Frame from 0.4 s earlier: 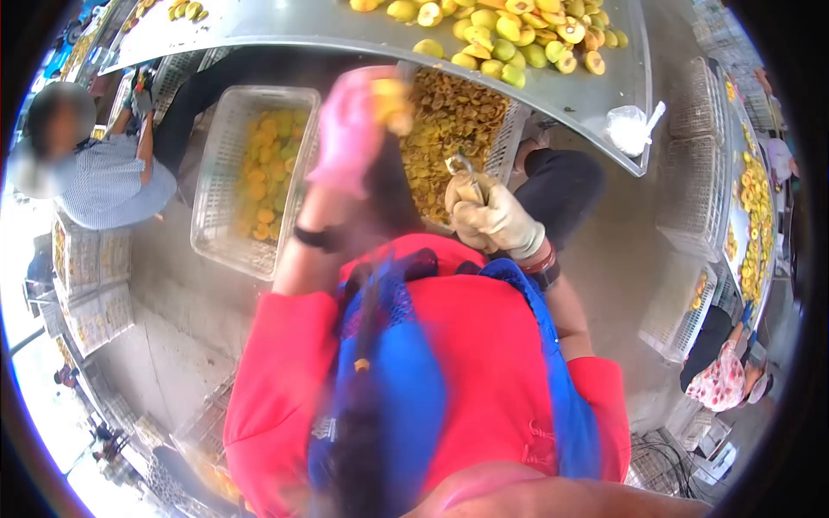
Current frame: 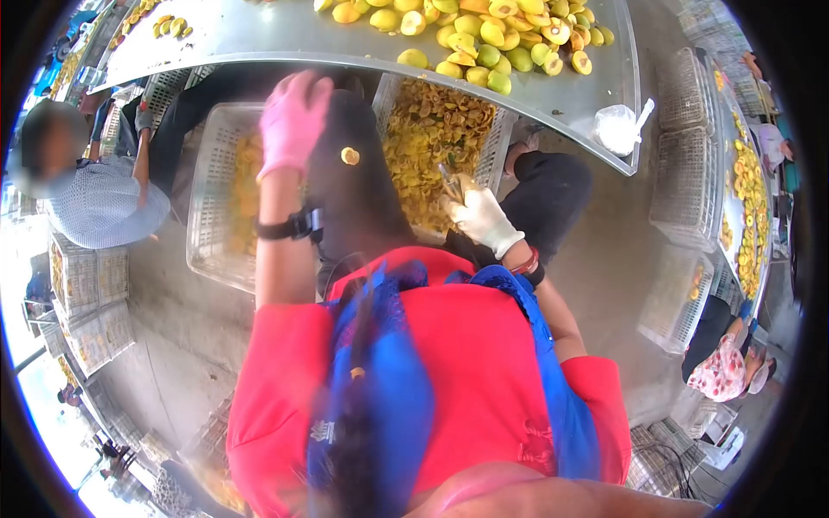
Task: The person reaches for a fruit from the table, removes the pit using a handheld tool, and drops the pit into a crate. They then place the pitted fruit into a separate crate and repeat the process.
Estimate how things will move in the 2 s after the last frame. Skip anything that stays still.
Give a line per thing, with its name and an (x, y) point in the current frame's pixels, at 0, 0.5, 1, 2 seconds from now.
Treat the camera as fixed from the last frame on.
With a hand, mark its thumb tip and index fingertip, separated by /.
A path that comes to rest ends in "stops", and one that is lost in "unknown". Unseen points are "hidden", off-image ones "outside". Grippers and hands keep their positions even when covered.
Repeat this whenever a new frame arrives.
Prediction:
metal pitting tool: (452, 185) (472, 181) (481, 178) (472, 145)
yellow peach half: (413, 58) (413, 58) (427, 68) (480, 112)
left hand: (328, 85)/(310, 73) (423, 81)/(419, 72) (435, 64)/(412, 54) (448, 90)/(481, 90)
right hand: (445, 200)/(449, 187) (461, 193)/(468, 187) (469, 185)/(475, 180) (459, 161)/(472, 142)

